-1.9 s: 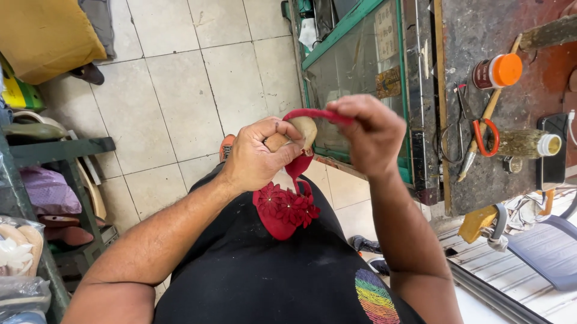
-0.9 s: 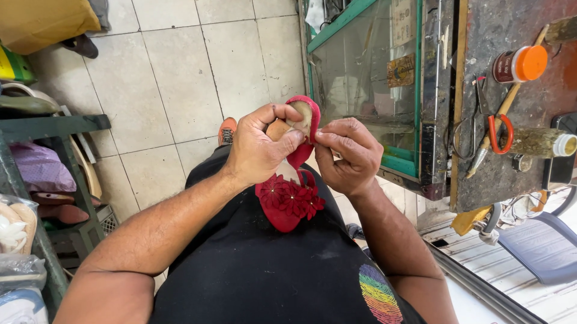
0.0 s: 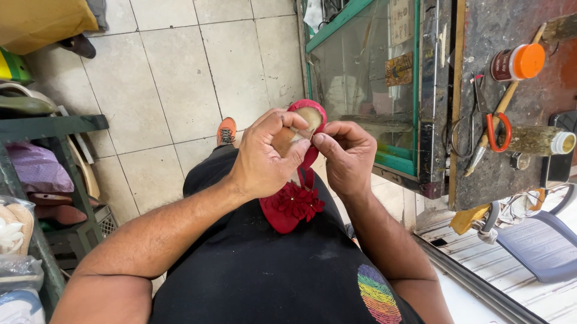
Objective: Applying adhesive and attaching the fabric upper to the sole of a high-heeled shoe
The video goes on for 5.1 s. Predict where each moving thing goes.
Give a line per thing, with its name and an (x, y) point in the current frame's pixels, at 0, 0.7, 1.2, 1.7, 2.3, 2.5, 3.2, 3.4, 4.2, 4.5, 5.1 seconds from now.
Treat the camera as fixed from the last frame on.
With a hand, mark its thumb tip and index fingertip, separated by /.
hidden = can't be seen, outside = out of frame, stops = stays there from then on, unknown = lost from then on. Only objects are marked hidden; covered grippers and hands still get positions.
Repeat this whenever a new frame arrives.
red high-heeled sandal with fabric flowers: (298, 169) (308, 170) (313, 170) (327, 169) (329, 171) (311, 171) (303, 176) (309, 180) (290, 207) (293, 200) (293, 191)
left hand: (306, 140)/(306, 125) (318, 154)/(305, 148) (325, 153)/(313, 144) (337, 162)/(322, 131) (342, 167)/(331, 134) (332, 146)/(334, 114) (328, 162)/(338, 135) (336, 172)/(347, 152) (330, 204)/(341, 196) (323, 200)/(337, 193) (316, 193)/(338, 173)
right hand: (317, 137)/(323, 132) (326, 143)/(347, 114) (333, 149)/(357, 106) (358, 157)/(371, 109) (369, 154)/(374, 126) (367, 166)/(375, 97) (357, 141)/(357, 111) (355, 144)/(337, 144) (344, 187)/(349, 182) (357, 175)/(347, 172) (357, 179)/(349, 143)

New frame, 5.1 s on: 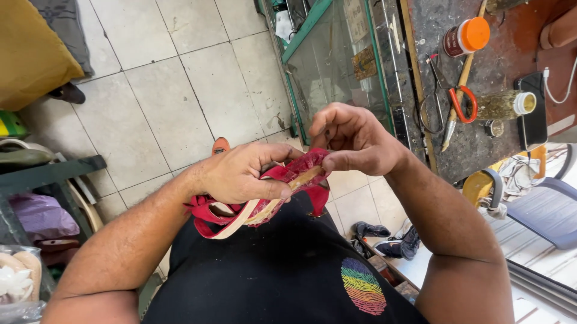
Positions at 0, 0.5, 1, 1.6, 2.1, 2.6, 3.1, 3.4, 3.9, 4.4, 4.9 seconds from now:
red high-heeled sandal with fabric flowers: (267, 189) (263, 185) (263, 184) (253, 146) (252, 151) (248, 153) (255, 148) (257, 147) (260, 147) (253, 151) (250, 148)
left hand: (288, 187)/(308, 165) (280, 185)/(300, 161) (280, 183)/(302, 154) (281, 146)/(301, 142) (283, 148)/(296, 147) (292, 154)/(298, 154) (285, 144)/(295, 138) (287, 142)/(298, 131) (288, 143)/(297, 127) (286, 151)/(296, 141) (287, 147)/(287, 155)
right hand: (325, 167)/(311, 135) (321, 170)/(311, 115) (309, 170)/(305, 126) (339, 123)/(318, 138) (324, 126)/(318, 155) (303, 142)/(322, 160) (316, 137)/(315, 159) (321, 131)/(308, 153) (330, 137)/(302, 126) (341, 141)/(307, 144) (302, 145)/(318, 161)

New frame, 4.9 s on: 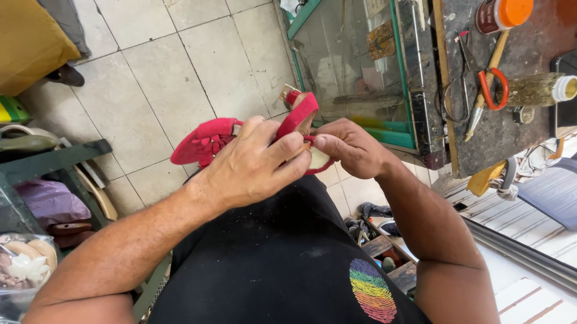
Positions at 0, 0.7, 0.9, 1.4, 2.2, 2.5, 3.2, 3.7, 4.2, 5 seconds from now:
red high-heeled sandal with fabric flowers: (260, 144) (269, 138) (270, 138) (279, 143) (277, 141) (264, 140) (244, 187) (251, 184) (258, 186) (256, 196)
left hand: (301, 144)/(300, 153) (291, 131)/(292, 131) (292, 140)/(292, 130) (292, 132)/(294, 123) (295, 154)/(291, 136) (284, 140)/(284, 120) (289, 167)/(297, 138) (280, 167)/(291, 160) (286, 171)/(280, 165) (291, 180)/(290, 182)
right hand: (316, 139)/(333, 155) (312, 144)/(325, 104) (310, 141)/(326, 104) (307, 131)/(328, 105) (303, 131)/(326, 101) (330, 122)/(348, 81) (291, 156)/(294, 147) (300, 164)/(297, 154) (296, 162)/(296, 152) (295, 167)/(294, 165)

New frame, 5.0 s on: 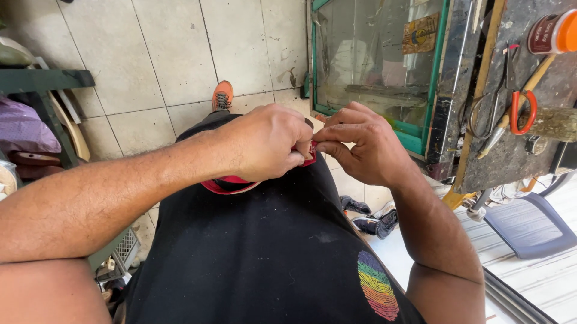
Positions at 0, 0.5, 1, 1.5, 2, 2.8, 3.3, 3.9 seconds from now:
red high-heeled sandal with fabric flowers: (263, 167) (262, 167) (258, 167) (269, 177) (276, 167) (257, 81) (242, 79) (273, 127)
left hand: (302, 157)/(301, 159) (299, 155)/(299, 154) (303, 167)/(305, 149) (292, 193)/(301, 159) (300, 184)/(305, 144) (274, 94)/(290, 62) (252, 61)/(271, 69) (293, 128)/(299, 130)
right hand: (313, 144)/(312, 142) (305, 147)/(317, 142) (312, 157)/(317, 146) (310, 179)/(320, 161) (325, 171)/(328, 149) (328, 107)/(318, 101) (303, 95)/(293, 111) (339, 139)/(310, 154)

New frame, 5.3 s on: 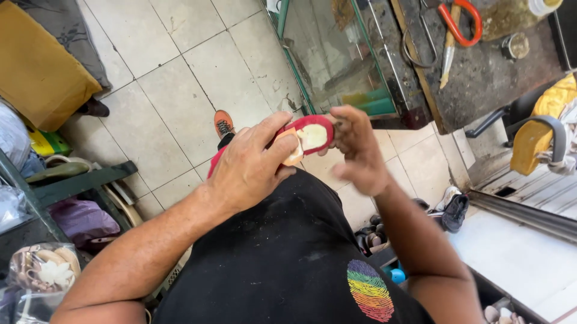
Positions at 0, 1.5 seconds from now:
red high-heeled sandal with fabric flowers: (279, 146) (280, 132)
left hand: (296, 163)/(296, 141) (287, 89)/(286, 72)
right hand: (331, 173)/(331, 108) (325, 79)/(326, 62)

